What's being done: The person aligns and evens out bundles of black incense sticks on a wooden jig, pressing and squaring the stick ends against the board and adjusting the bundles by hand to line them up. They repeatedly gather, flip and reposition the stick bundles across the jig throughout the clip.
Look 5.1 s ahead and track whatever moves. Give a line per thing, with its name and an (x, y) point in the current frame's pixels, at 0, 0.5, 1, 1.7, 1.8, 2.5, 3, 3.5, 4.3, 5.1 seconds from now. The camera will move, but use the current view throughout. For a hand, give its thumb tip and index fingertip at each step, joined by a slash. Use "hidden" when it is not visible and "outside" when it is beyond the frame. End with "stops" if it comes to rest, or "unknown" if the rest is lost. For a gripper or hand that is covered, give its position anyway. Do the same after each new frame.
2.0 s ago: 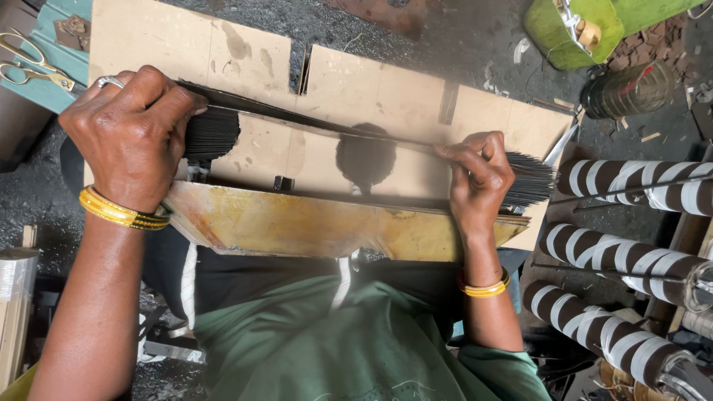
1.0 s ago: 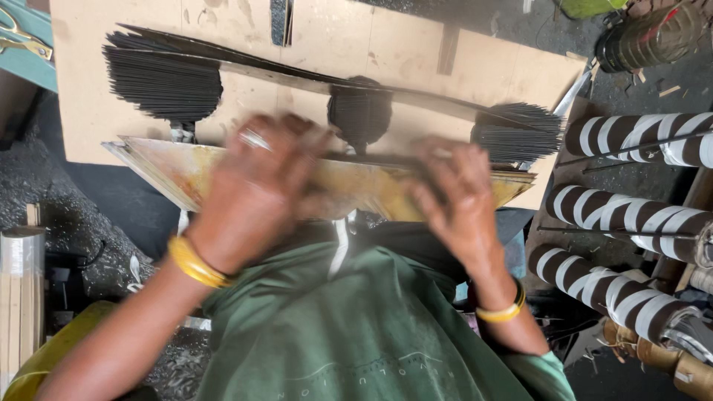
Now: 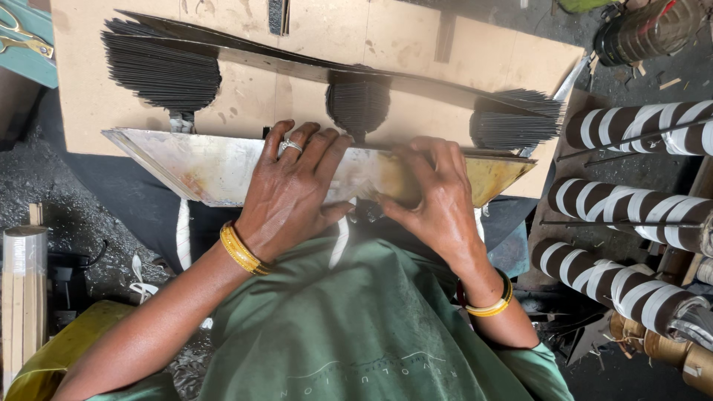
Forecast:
thin metal lamination sheet: (351, 173) (355, 171) (355, 171) (347, 183) (361, 179) (404, 89) (406, 104) (404, 90) (408, 98) (413, 110)
left hand: (345, 211)/(345, 135) (346, 203)/(344, 132) (351, 201)/(344, 133) (288, 182)/(322, 158) (293, 174)/(335, 153) (347, 70)/(402, 52) (356, 100)/(403, 73) (360, 90)/(411, 56) (365, 101)/(423, 63) (376, 106)/(432, 74)
right hand: (388, 201)/(398, 148) (381, 199)/(398, 147) (383, 204)/(398, 145) (406, 193)/(400, 179) (467, 200)/(459, 178) (584, 120)/(582, 100) (592, 122)/(585, 105) (599, 121)/(588, 88) (601, 117)/(586, 94) (597, 123)/(586, 106)

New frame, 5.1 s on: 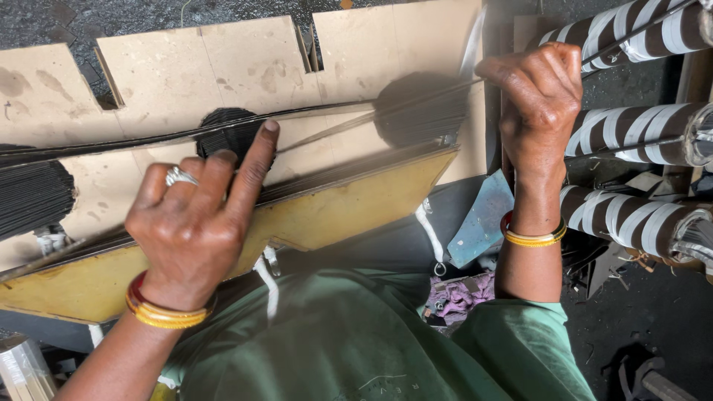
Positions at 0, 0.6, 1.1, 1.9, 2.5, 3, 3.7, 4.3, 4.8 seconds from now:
thin metal lamination sheet: (284, 150) (265, 148) (271, 147) (251, 143) (246, 145) (244, 146) (292, 148) (275, 126) (230, 130)
black-handled knife tool: hidden hidden hidden (673, 154) (566, 66) (526, 52) (535, 115) (650, 90) hidden
left hand: (230, 168)/(271, 117) (209, 171)/(248, 115) (199, 178)/(249, 115) (194, 167)/(213, 121) (192, 174)/(207, 124) (205, 178)/(206, 124) (235, 173)/(280, 127) (219, 149)/(260, 101) (208, 145)/(213, 134)
right hand: (511, 86)/(489, 73) (497, 84)/(477, 70) (540, 77)/(569, 44) (633, 138)/(645, 143) (520, 71)/(522, 74) (495, 62)/(498, 64) (506, 100)/(518, 109) (653, 86)/(679, 78) (479, 118)/(474, 99)

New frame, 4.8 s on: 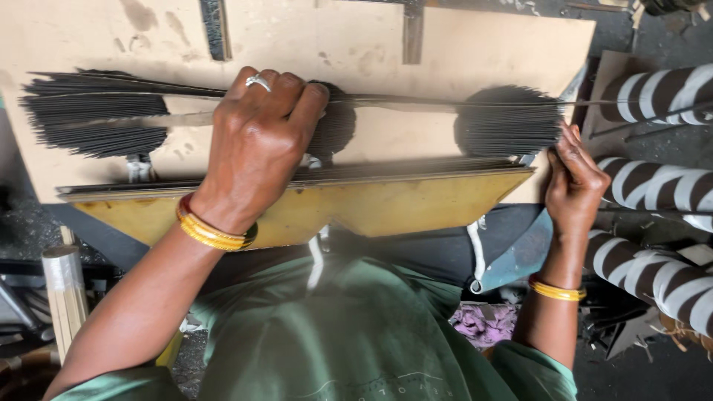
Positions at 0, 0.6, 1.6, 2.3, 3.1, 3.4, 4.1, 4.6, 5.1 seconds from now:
thin metal lamination sheet: (323, 102) (306, 94) (307, 105) (301, 99) (271, 99) (269, 98) (272, 100) (271, 98) (296, 97)
left hand: (299, 113)/(308, 103) (290, 100)/(294, 97) (292, 118)/(297, 106) (291, 107)/(292, 93) (255, 102)/(247, 36) (248, 101)/(242, 30) (235, 96)/(252, 32) (173, 71)/(193, 20) (196, 81)/(212, 32)
right hand: (555, 146)/(556, 126) (563, 101)/(543, 80) (557, 109)/(537, 88) (549, 105)/(530, 84) (427, 109)/(382, 81) (428, 104)/(374, 85) (428, 101)/(374, 81) (408, 107)/(389, 70) (424, 105)/(409, 77)

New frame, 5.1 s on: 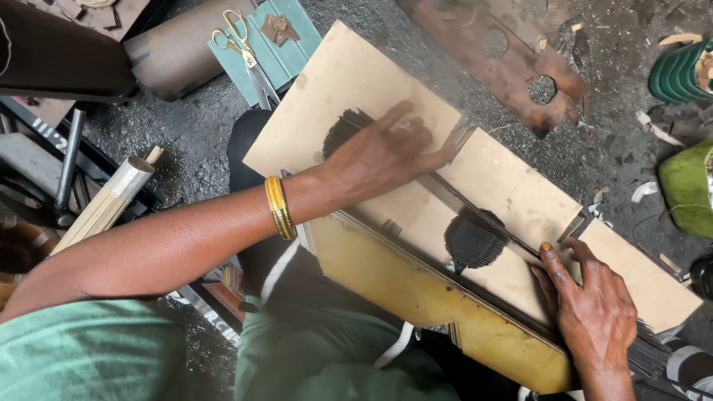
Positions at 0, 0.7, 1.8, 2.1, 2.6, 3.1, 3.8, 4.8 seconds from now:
thin metal lamination sheet: (429, 296) (429, 296) (451, 308) (448, 299) (468, 219) (457, 206) (457, 210) (472, 218)
left hand: (407, 155)/(452, 141) (410, 225)/(463, 179) (428, 313)/(467, 293) (417, 291)/(445, 280) (325, 128)/(331, 123) (318, 111)/(313, 113) (303, 106)/(312, 109) (284, 121)/(293, 114)
right hand: (539, 270)/(544, 245) (515, 295)/(548, 263) (467, 332)/(512, 329) (490, 327)/(512, 336) (536, 281)/(533, 279) (506, 249)/(516, 252) (499, 243)/(508, 237) (526, 260)/(542, 259)

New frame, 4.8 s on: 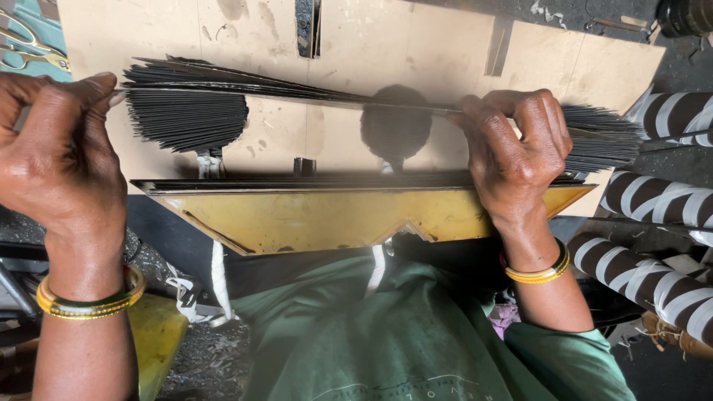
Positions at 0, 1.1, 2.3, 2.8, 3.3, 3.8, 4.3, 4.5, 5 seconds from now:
thin metal lamination sheet: (373, 107) (358, 118) (374, 104) (375, 103) (377, 104) (381, 102) (382, 107) (382, 105) (389, 109)
left hand: (102, 121)/(99, 108) (100, 167)/(113, 147) (219, 119)/outside (286, 112)/(317, 18) (296, 116)/(331, 21) (311, 116)/(352, 18) (319, 122)/(358, 23) (320, 120)/(356, 23) (394, 233)/(410, 148)
right hand: (457, 118)/(469, 108) (470, 131)/(470, 116) (463, 121)/(485, 70) (467, 117)/(464, 75) (469, 119)/(462, 78) (476, 122)/(468, 77) (482, 119)/(473, 92) (486, 116)/(472, 94) (434, 215)/(458, 159)

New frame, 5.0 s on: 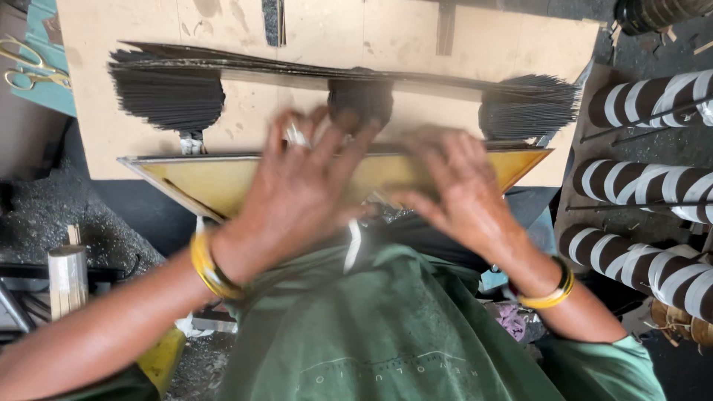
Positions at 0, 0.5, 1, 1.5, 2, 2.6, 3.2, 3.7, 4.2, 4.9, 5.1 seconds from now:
thin metal lamination sheet: (368, 176) (360, 177) (357, 182) (417, 95) (418, 94) (360, 85) (361, 89) (356, 81) (343, 79) stops
left hand: (365, 201)/(365, 111) (354, 213)/(345, 147) (302, 182)/(320, 163) (334, 97)/(351, 87) (380, 96)/(385, 74) (337, 83)/(344, 70) (338, 91)/(341, 83) (334, 93)/(333, 48) (318, 88)/(326, 15) (301, 92)/(327, 10) (350, 181)/(360, 87)
right hand: (405, 188)/(419, 131) (390, 204)/(400, 148) (410, 195)/(403, 171) (611, 105)/(604, 94) (621, 116)/(612, 96) (599, 118)/(580, 96) (595, 114)/(580, 93) (559, 107)/(578, 76) (451, 93)/(423, 62) (433, 97)/(408, 64) (409, 159)/(413, 106)

